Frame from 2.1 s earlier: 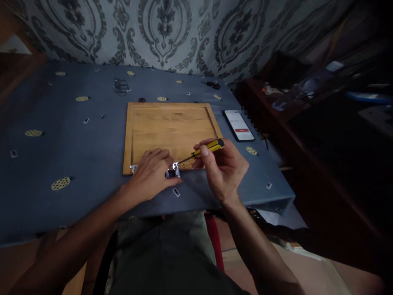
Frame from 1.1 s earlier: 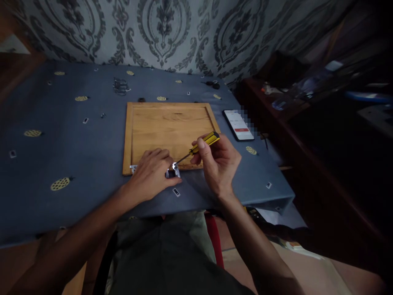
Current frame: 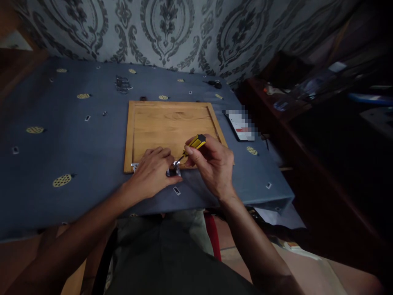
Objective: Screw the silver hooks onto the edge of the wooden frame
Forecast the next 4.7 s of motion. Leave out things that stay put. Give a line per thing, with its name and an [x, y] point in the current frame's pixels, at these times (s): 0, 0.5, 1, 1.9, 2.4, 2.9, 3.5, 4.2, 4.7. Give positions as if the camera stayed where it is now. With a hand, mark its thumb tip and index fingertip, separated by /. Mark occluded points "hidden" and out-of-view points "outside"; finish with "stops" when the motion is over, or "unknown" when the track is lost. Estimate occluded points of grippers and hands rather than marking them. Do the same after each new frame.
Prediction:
yellow and black screwdriver: [190, 149] [205, 150] [206, 152] [191, 150] [193, 148] [193, 148] [206, 154] [200, 154] [195, 155]
right hand: [181, 145]/[187, 153] [205, 144]/[201, 146] [205, 147]/[202, 149] [184, 148]/[186, 153] [188, 144]/[186, 149] [187, 148]/[186, 151] [205, 150]/[201, 152] [198, 150]/[195, 153] [188, 154]/[188, 156]

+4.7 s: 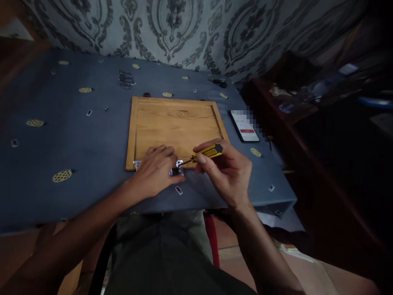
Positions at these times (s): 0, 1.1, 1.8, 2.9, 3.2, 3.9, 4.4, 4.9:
right hand: [194, 154]/[194, 156] [208, 162]/[202, 147] [206, 160]/[203, 151] [198, 163]/[196, 153] [194, 159]/[198, 153] [196, 153]/[194, 150] [200, 155]/[196, 151] [200, 149]/[204, 149]

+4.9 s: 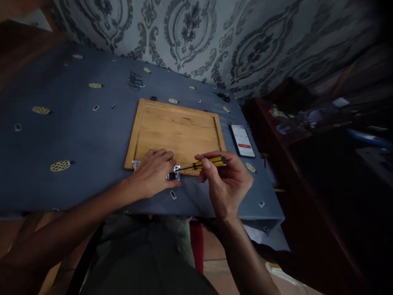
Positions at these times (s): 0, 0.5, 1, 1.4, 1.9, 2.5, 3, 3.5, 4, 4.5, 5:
right hand: [199, 156]/[203, 157] [199, 157]/[202, 149] [197, 158]/[202, 158] [201, 162]/[202, 155] [201, 163]/[210, 143] [208, 161]/[211, 158] [200, 162]/[210, 161] [200, 164]/[201, 157] [208, 163]/[204, 151] [206, 165]/[204, 148] [199, 159]/[204, 157]

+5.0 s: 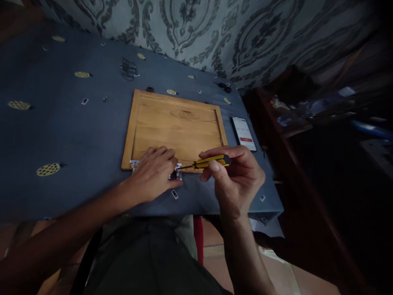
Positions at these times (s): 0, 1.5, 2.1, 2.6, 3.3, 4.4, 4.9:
right hand: [206, 160]/[211, 157] [221, 139]/[212, 164] [201, 151]/[202, 158] [191, 160]/[203, 158] [199, 163]/[201, 159] unknown

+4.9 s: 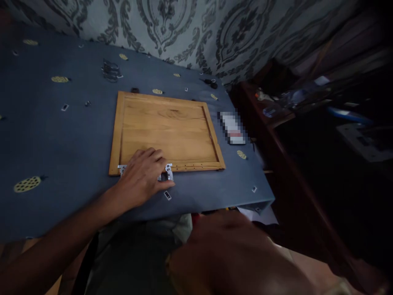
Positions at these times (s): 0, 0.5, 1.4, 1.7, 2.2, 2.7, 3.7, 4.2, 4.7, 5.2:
yellow and black screwdriver: hidden [207, 163] [192, 167] [188, 165] [186, 166] [187, 167] [188, 166] stops

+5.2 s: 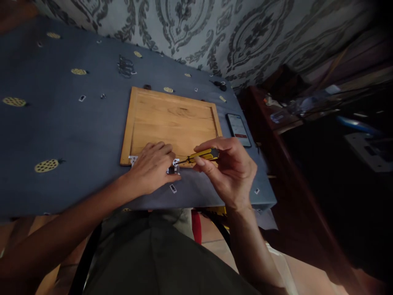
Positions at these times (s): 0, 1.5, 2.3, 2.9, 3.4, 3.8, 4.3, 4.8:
yellow and black screwdriver: [197, 157] [209, 159] [203, 159] [201, 157] [200, 156] stops
right hand: [190, 158]/[199, 151] [214, 155]/[215, 147] [203, 156]/[206, 153] [195, 154]/[200, 151] [203, 159]/[201, 140] [190, 158]/[198, 154] [194, 160]/[192, 151] [189, 154]/[194, 154]

